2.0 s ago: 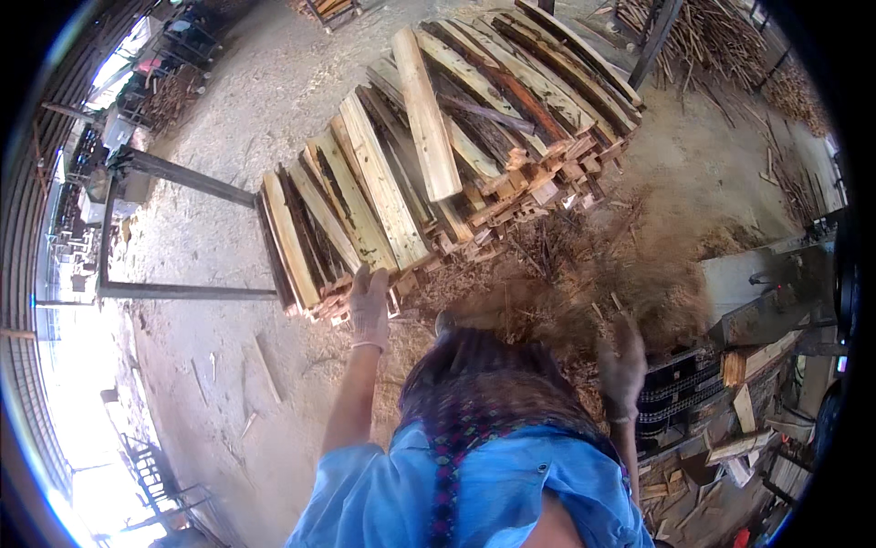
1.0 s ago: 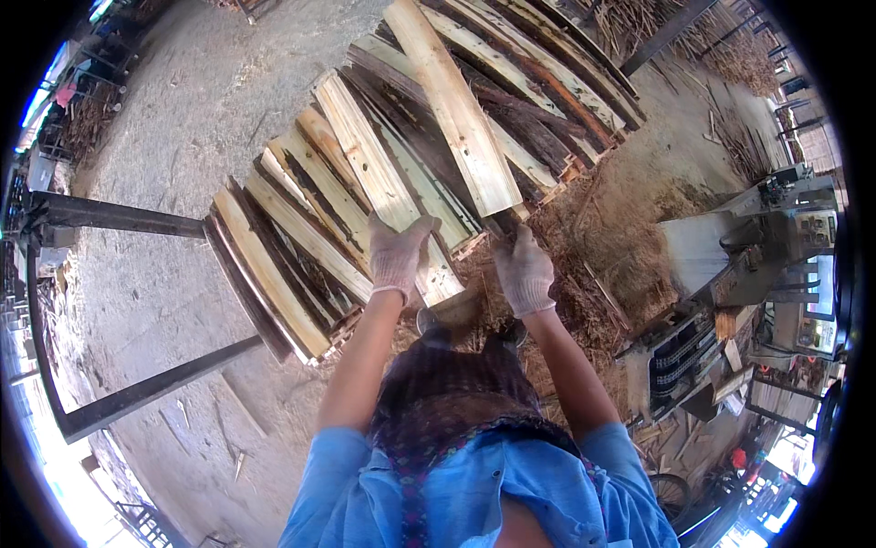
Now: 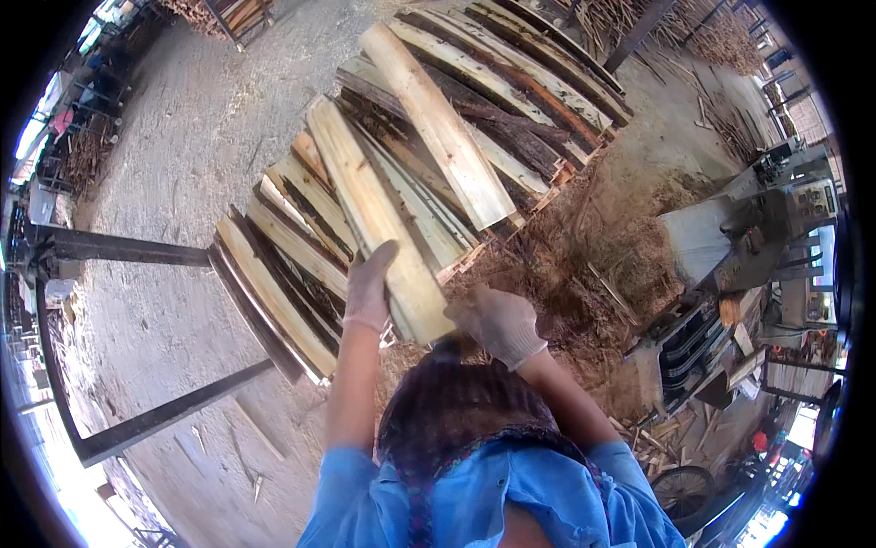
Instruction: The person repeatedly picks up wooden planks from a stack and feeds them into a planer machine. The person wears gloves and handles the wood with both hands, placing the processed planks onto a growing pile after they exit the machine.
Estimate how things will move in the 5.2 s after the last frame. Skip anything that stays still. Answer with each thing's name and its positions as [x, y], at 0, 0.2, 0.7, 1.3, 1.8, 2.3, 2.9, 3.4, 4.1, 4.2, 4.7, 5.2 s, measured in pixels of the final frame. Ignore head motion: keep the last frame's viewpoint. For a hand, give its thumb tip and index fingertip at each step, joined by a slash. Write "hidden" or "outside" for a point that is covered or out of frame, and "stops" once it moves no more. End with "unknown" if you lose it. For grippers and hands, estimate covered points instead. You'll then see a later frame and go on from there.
bundle of bark-edged wooden planks: [376, 215] [390, 234] [655, 211] [766, 353] [750, 283] [738, 272] [740, 270] [768, 305] hidden hidden hidden hidden
bundle of bark-edged wooden planks: [418, 205] [418, 205] [418, 205] [418, 205] [418, 205] [418, 205] [418, 205] [418, 205] [375, 180] [373, 191] [376, 154] [779, 257]
left hand: [394, 244]/[386, 245] [401, 302]/[411, 282] [575, 387]/[559, 289] [697, 374]/[705, 327] [553, 341]/[544, 333] [582, 338]/[574, 324] [547, 369]/[549, 345] [462, 282]/[429, 267] [406, 199]/[358, 209] [390, 193]/[370, 207] [467, 266]/[455, 221] [668, 356]/[662, 275]
right hand: [450, 311]/[475, 304] [473, 286]/[435, 284] [598, 259]/[578, 239] [760, 344]/[748, 343] [750, 264]/[746, 276] [742, 266]/[745, 269] [748, 263]/[750, 271] [725, 322]/[736, 309] [432, 254]/[463, 251] [421, 271]/[452, 249] [499, 351]/[500, 303] [730, 281]/[694, 246]

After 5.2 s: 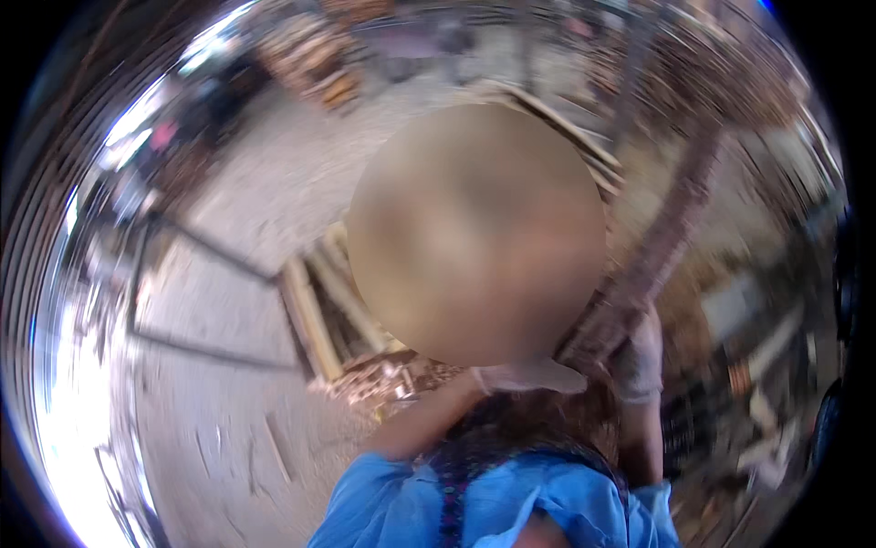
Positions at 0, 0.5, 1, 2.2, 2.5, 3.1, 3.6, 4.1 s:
bundle of bark-edged wooden planks: [654, 249] [743, 395] [770, 333] [766, 329] [772, 339] stops
wide pale rounded wood slab: [423, 210] [423, 210] [423, 210] [423, 210] [423, 210] [423, 210] [426, 205] [380, 227]
left hand: [577, 387]/[583, 315] [584, 378]/[579, 357] [494, 379]/[496, 376] [543, 389]/[546, 379] [496, 404]/[496, 383] [437, 313]/[428, 301] [441, 261]/[418, 250] [418, 282]/[384, 267]
right hand: [638, 303]/[614, 282] [755, 389]/[740, 391] [779, 315]/[775, 333] [764, 335]/[775, 337] [773, 328]/[792, 330] [579, 351]/[600, 321] [736, 343]/[742, 332] [520, 332]/[547, 308]

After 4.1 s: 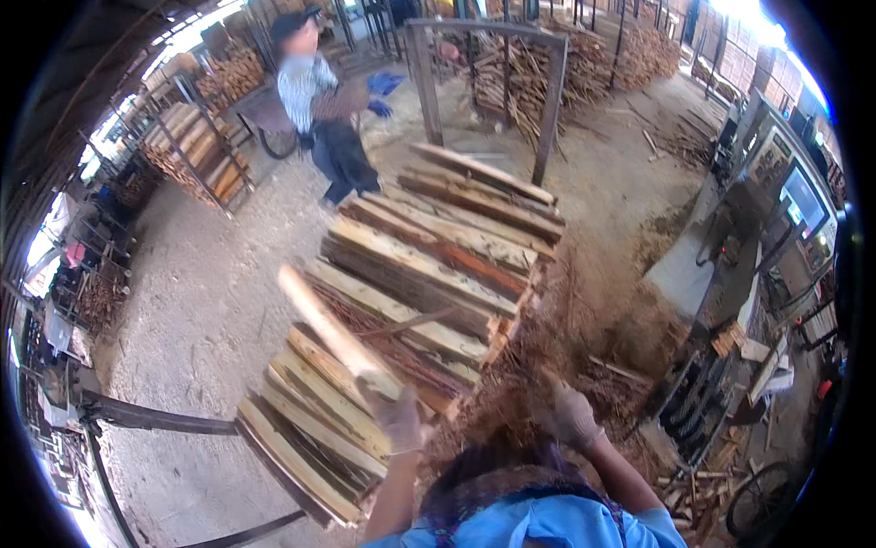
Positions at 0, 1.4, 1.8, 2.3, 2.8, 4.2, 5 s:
wide pale rounded wood slab: [339, 338] [345, 386] stops
bundle of bark-edged wooden planks: [394, 312] [383, 342] [405, 324] [428, 331] [518, 323] [735, 324] [765, 378]
left hand: [405, 389]/[359, 381] [417, 373]/[411, 367] [422, 374]/[384, 364] [480, 387]/[476, 379] [540, 409]/[534, 380] [705, 388]/[701, 362] [702, 382]/[712, 353]
right hand: [532, 407]/[547, 372] [465, 349]/[467, 301] [480, 389]/[481, 359] [485, 452]/[486, 403] [553, 456]/[548, 417] [726, 388]/[734, 360] [743, 408]/[737, 411]

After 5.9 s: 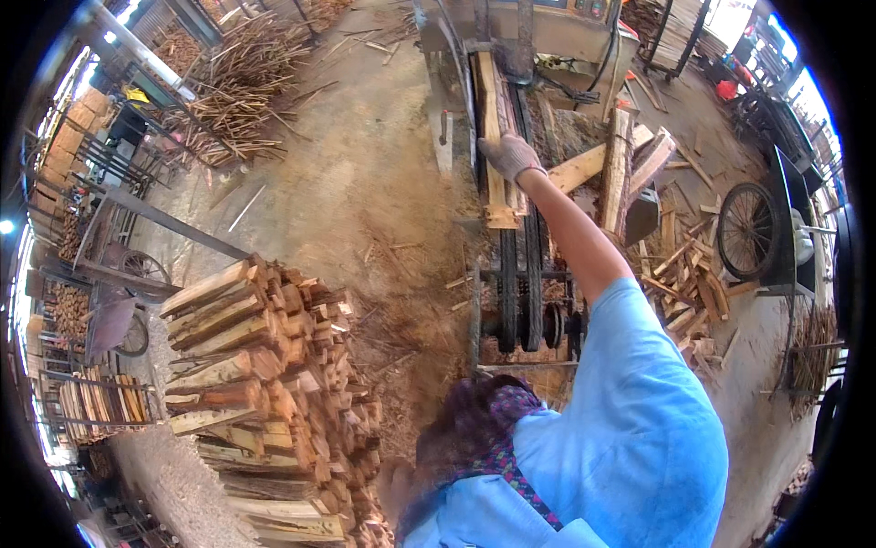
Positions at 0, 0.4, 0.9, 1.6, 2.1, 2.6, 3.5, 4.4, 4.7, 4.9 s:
bundle of bark-edged wooden planks: hidden hidden hidden [268, 485] [268, 485] [273, 504] [272, 456] [343, 340] [350, 317] [435, 266]
left hand: [410, 469]/[404, 466] [406, 455]/[409, 455] [408, 485]/[404, 480] [338, 513]/[332, 513] [306, 503]/[307, 499] [272, 508]/[272, 487] [304, 479]/[297, 459] [382, 384]/[364, 362] [401, 375]/[365, 338] [461, 357]/[417, 306]
right hand: [481, 141]/[507, 139] [489, 148]/[506, 130] [489, 161]/[519, 148] [411, 395]/[392, 364] [330, 497]/[299, 469] [318, 508]/[326, 485] [359, 498]/[348, 459] [424, 444]/[437, 379] [432, 423]/[442, 361] [483, 390]/[489, 336]

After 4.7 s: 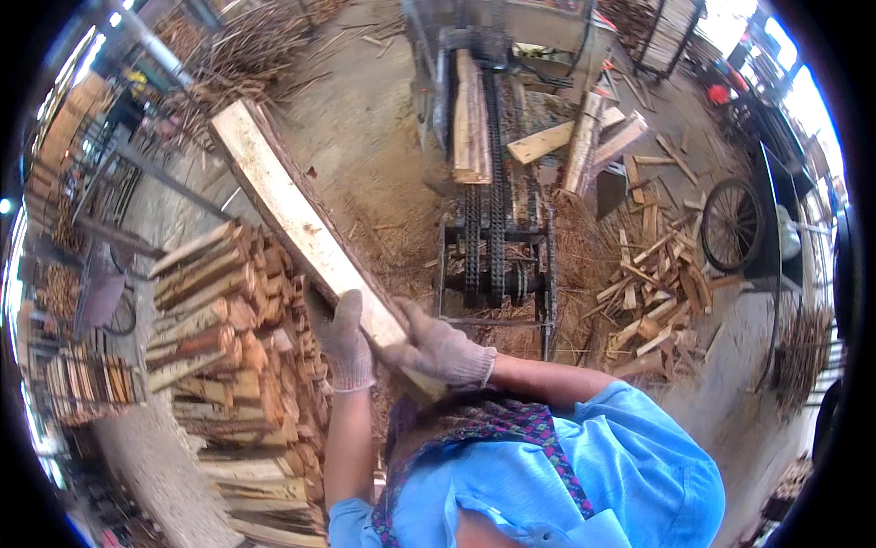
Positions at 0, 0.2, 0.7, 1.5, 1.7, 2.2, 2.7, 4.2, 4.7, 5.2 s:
bundle of bark-edged wooden planks: [315, 244] [392, 195] [499, 113] [473, 118] [474, 116] [484, 124] [470, 126] stops
bundle of bark-edged wooden planks: [225, 423] [225, 423] [225, 423] [225, 423] [225, 423] [225, 423] [225, 423] [246, 432] [257, 429] [259, 428]
left hand: [354, 293]/[327, 262] [407, 268]/[374, 231] [360, 402]/[357, 389] [354, 414]/[360, 410] [357, 407]/[364, 404] [358, 396]/[363, 391] [319, 457]/[320, 452] [239, 449]/[253, 420] [252, 432]/[263, 417] [249, 440]/[266, 424]
right hand: [385, 352]/[401, 299] [433, 314]/[445, 273] [487, 139]/[501, 153] [465, 121]/[467, 115] [458, 112]/[471, 117] [479, 105]/[479, 114] [469, 155]/[475, 134] [306, 432]/[321, 441] [291, 448]/[304, 435] [295, 435]/[312, 436]

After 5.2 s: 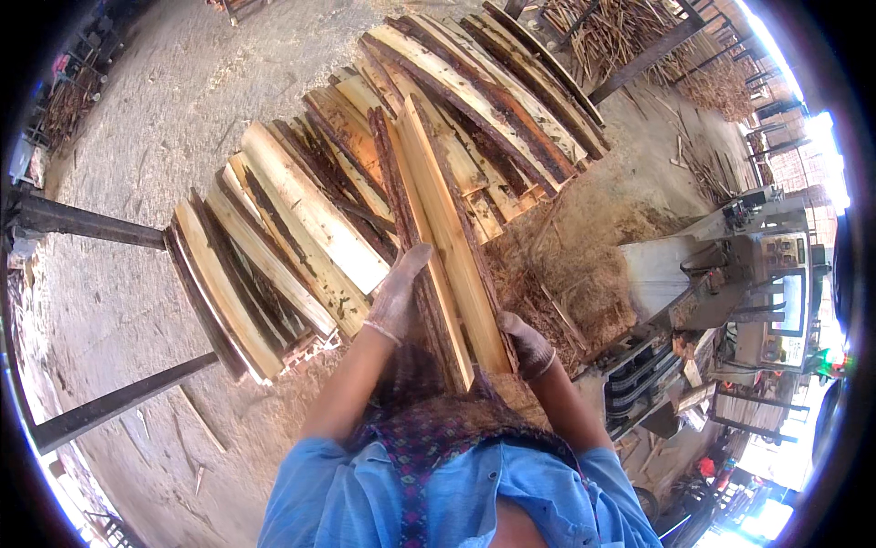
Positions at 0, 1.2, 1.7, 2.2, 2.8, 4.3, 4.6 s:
bundle of bark-edged wooden planks: [441, 244] [445, 259] [466, 228] [642, 257] [689, 396] [700, 323] [705, 325]
left hand: [428, 240]/[437, 243] [402, 264]/[417, 255] [456, 267]/[421, 241] [614, 334]/[598, 272] [643, 397]/[666, 353] [541, 319]/[539, 330] [509, 328]/[509, 348]
right hand: [498, 319]/[465, 318] [530, 358]/[485, 352] [472, 376]/[519, 317] [643, 328]/[631, 291] [686, 397]/[675, 389] [702, 312]/[695, 323] [706, 308]/[700, 329]

